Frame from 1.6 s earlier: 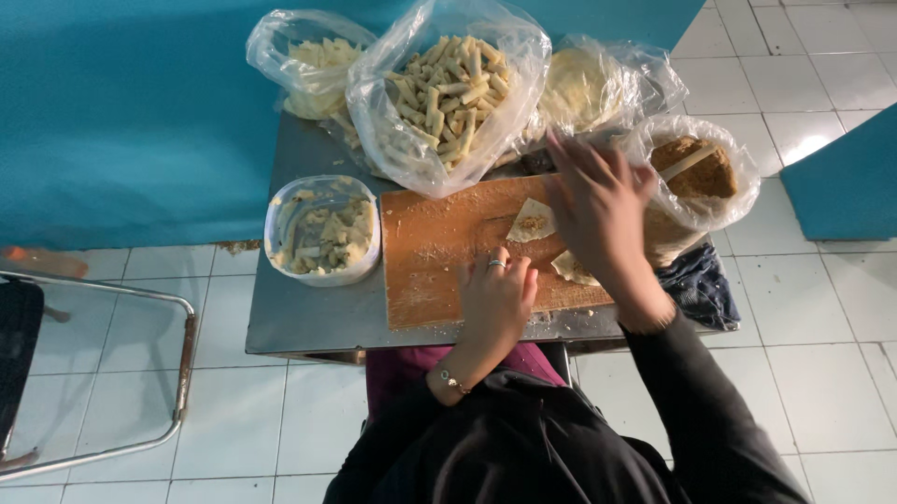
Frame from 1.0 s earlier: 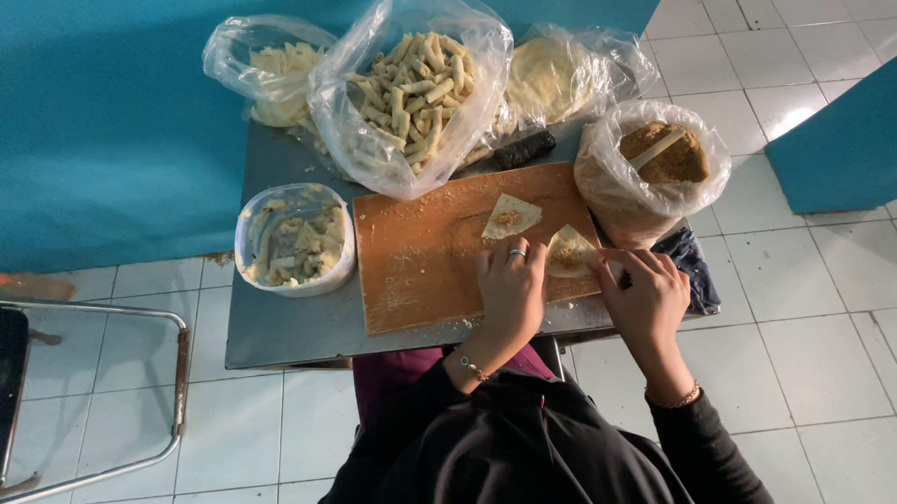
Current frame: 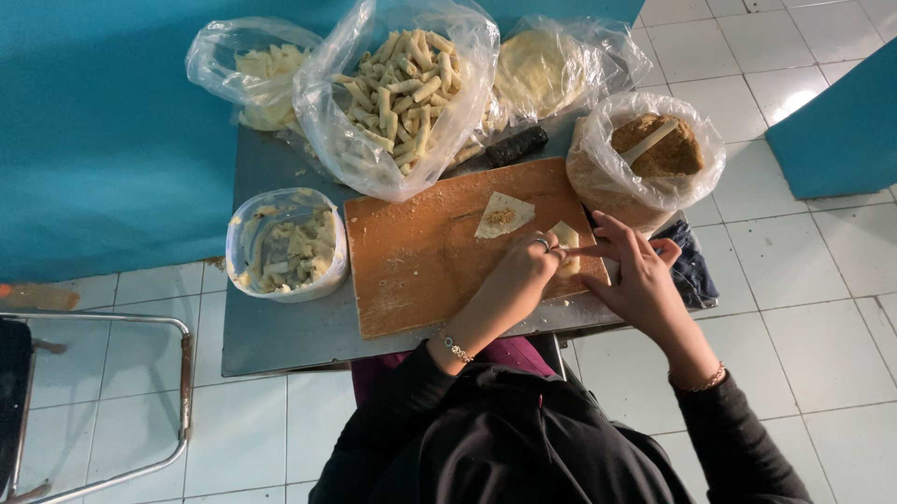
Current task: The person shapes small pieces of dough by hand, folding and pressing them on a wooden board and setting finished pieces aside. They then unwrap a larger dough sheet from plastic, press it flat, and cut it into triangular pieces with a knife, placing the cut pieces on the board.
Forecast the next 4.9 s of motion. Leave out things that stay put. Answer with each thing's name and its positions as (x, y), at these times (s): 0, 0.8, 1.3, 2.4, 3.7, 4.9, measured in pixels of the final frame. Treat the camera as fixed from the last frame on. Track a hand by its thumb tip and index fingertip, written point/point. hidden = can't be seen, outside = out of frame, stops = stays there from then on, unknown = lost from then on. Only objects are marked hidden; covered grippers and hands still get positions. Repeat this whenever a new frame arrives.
left hand: (558, 263)/(559, 258) (560, 249)/(552, 247) (561, 256)/(551, 250) (548, 253)/(546, 253) (468, 246)/(471, 220) (479, 231)/(482, 219)
right hand: (578, 279)/(596, 222) (574, 255)/(573, 242) (573, 265)/(573, 243) (576, 252)/(567, 238) (535, 223)/(541, 213) (523, 211)/(535, 202)

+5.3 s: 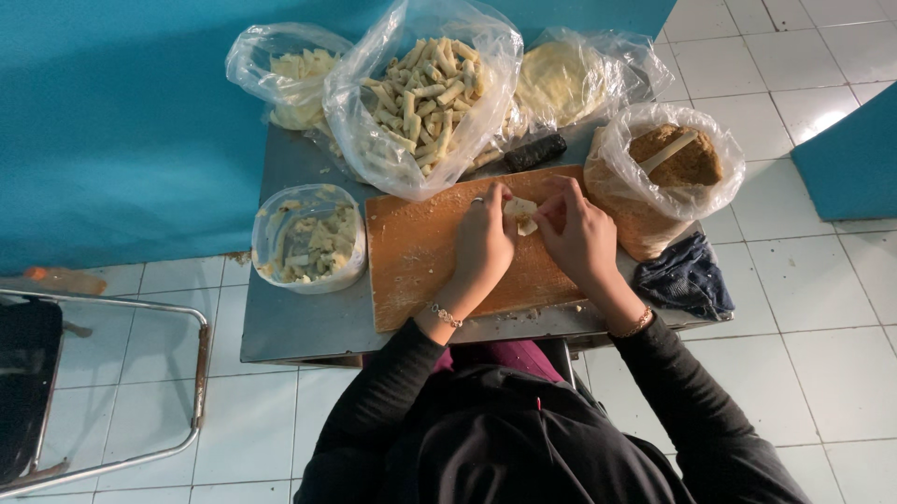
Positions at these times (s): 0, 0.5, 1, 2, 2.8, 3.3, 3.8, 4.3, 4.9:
small filled dough wrapper: (521, 214) (523, 214) (520, 214) (519, 211) (517, 208) (516, 207) (516, 199) (486, 209) hidden
left hand: (505, 215)/(507, 195) (515, 213)/(519, 198) (508, 233)/(521, 225) (515, 224)/(509, 214) (503, 217)/(501, 213) (500, 219)/(496, 217) (491, 218)/(491, 215) (453, 297)/(465, 266) (466, 313)/(476, 289)
right hand: (537, 216)/(550, 184) (536, 219)/(544, 182) (535, 222)/(537, 178) (526, 218)/(523, 209) (530, 214)/(524, 209) (529, 211)/(519, 203) (522, 204)/(510, 195) (488, 222)/(485, 203) (546, 80)/(557, 49)

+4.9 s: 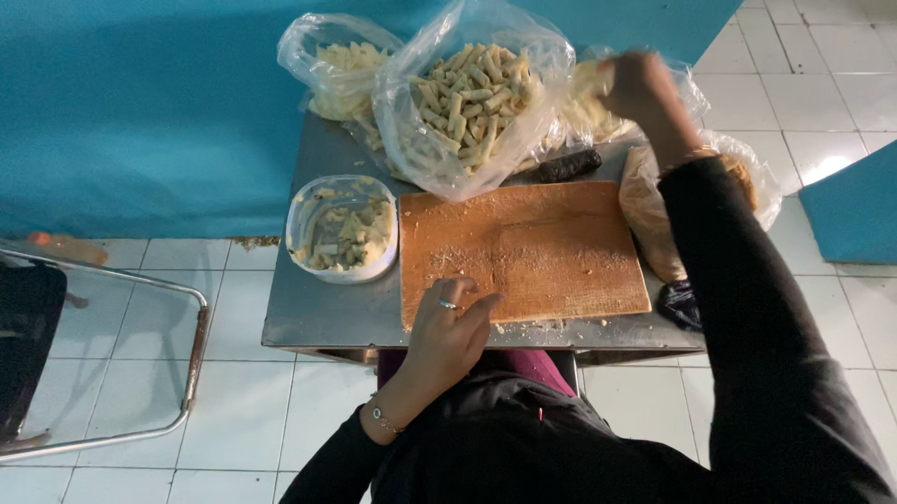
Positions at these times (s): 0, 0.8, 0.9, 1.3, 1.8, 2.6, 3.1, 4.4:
clear plastic bag: (619, 98) (685, 63) (696, 57) (608, 213) (577, 203) (583, 244) (598, 226) (398, 304)
pale dough sheet stack: (596, 98) (678, 40) (692, 30) (576, 191) (569, 170) (560, 239) (562, 252) (544, 256)
left hand: (484, 319)/(497, 296) (518, 294)/(530, 276) (518, 279)/(525, 251) (568, 198)/(547, 152) (536, 115)/(563, 116) (549, 171)/(559, 129) (508, 223)/(487, 224) (279, 364)/(291, 345)

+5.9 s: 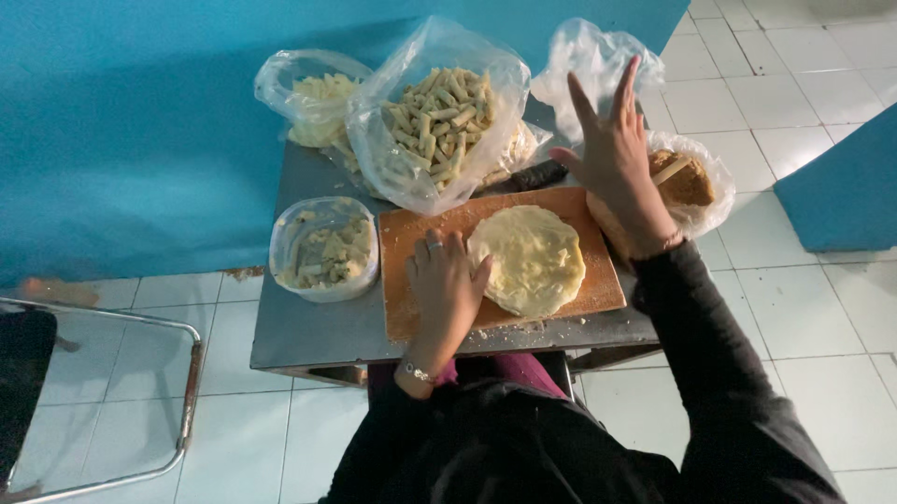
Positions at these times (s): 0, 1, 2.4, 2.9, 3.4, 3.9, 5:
clear plastic bag: (596, 73) (624, 99) stops
pale dough sheet stack: (527, 260) (505, 266) (504, 275) stops
black-handled knife: (524, 179) (524, 179) (598, 261) (519, 294) (516, 290) (516, 286) (499, 270)
left hand: (497, 256)/(459, 234) (474, 267)/(449, 241) (467, 252)/(485, 216) (468, 293)/(505, 252) (463, 289)/(506, 245) (464, 281)/(499, 255) (457, 281)/(495, 246)
right hand: (551, 144)/(571, 74) (577, 156)/(576, 123) (607, 305)/(608, 247) (534, 331)/(526, 280) (533, 332)/(520, 282) (534, 323)/(519, 274) (524, 305)/(506, 261)

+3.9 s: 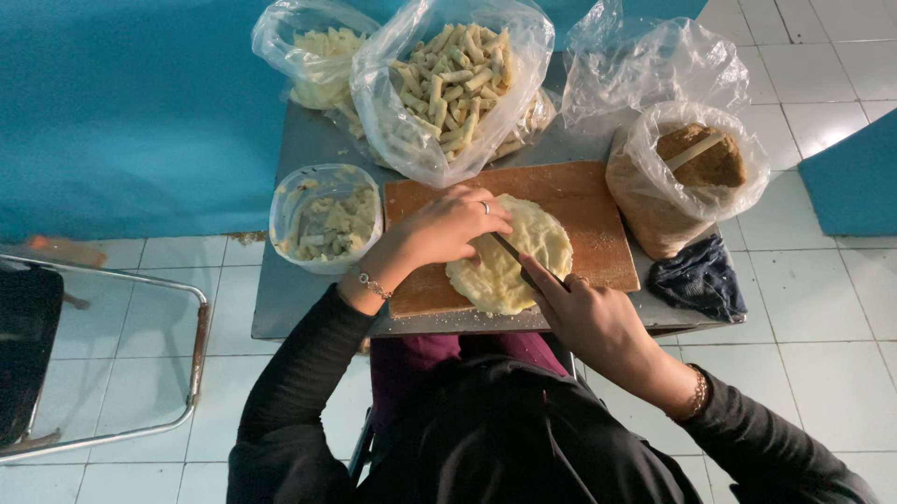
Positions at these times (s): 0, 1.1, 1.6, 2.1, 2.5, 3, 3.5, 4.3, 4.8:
black-handled knife: (524, 263) (508, 246) (525, 263) (524, 259) (544, 282) (554, 294) (589, 323) (531, 261) (530, 265)
left hand: (470, 256)/(507, 230) (463, 255)/(504, 221) (464, 255)/(500, 223) (462, 257)/(501, 224) (467, 258)/(502, 225) (469, 260)/(504, 227) (498, 311)/(511, 267) (500, 310)/(502, 274) (499, 309)/(502, 275)
right hand: (541, 302)/(529, 251) (532, 283)/(515, 237) (550, 299)/(527, 251) (563, 313)/(539, 267) (576, 331)/(555, 280) (577, 348)/(568, 299) (629, 378)/(604, 321) (554, 301)/(540, 254) (552, 300)/(533, 269)

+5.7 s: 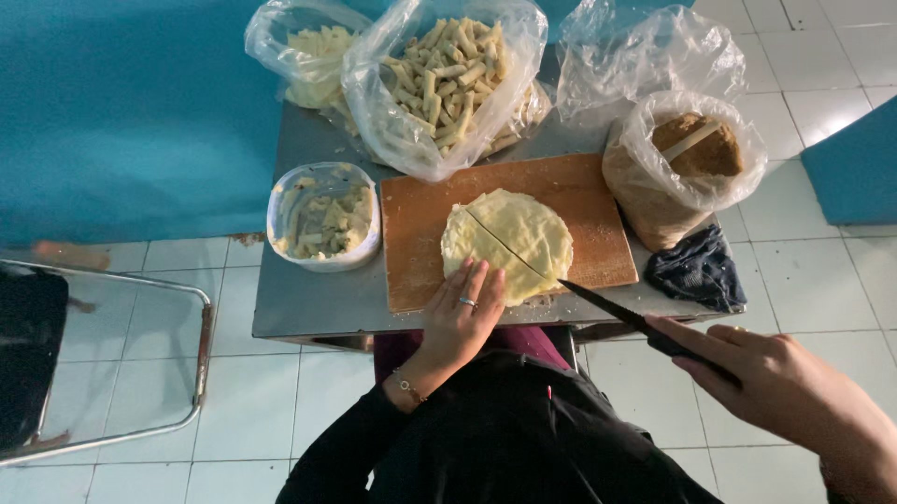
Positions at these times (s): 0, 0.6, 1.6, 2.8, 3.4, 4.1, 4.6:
half-round dough sheet stack: hidden hidden (459, 265) (466, 272) (446, 232) (443, 222) (443, 222)
black-handled knife: (645, 325) (522, 243) (530, 273) (520, 263) (524, 238) (461, 245) (447, 234)
left hand: (498, 298)/(500, 269) (502, 299)/(502, 269) (452, 303)/(458, 279) (462, 316)/(477, 295) (404, 261)/(425, 250) (436, 268)/(429, 248) (433, 264)/(437, 236)
right hand: (672, 363)/(646, 312) (535, 268)/(521, 230) (551, 316)/(542, 267) (524, 299)/(515, 258) (541, 290)/(538, 242) (489, 291)/(477, 247) (477, 275)/(458, 232)

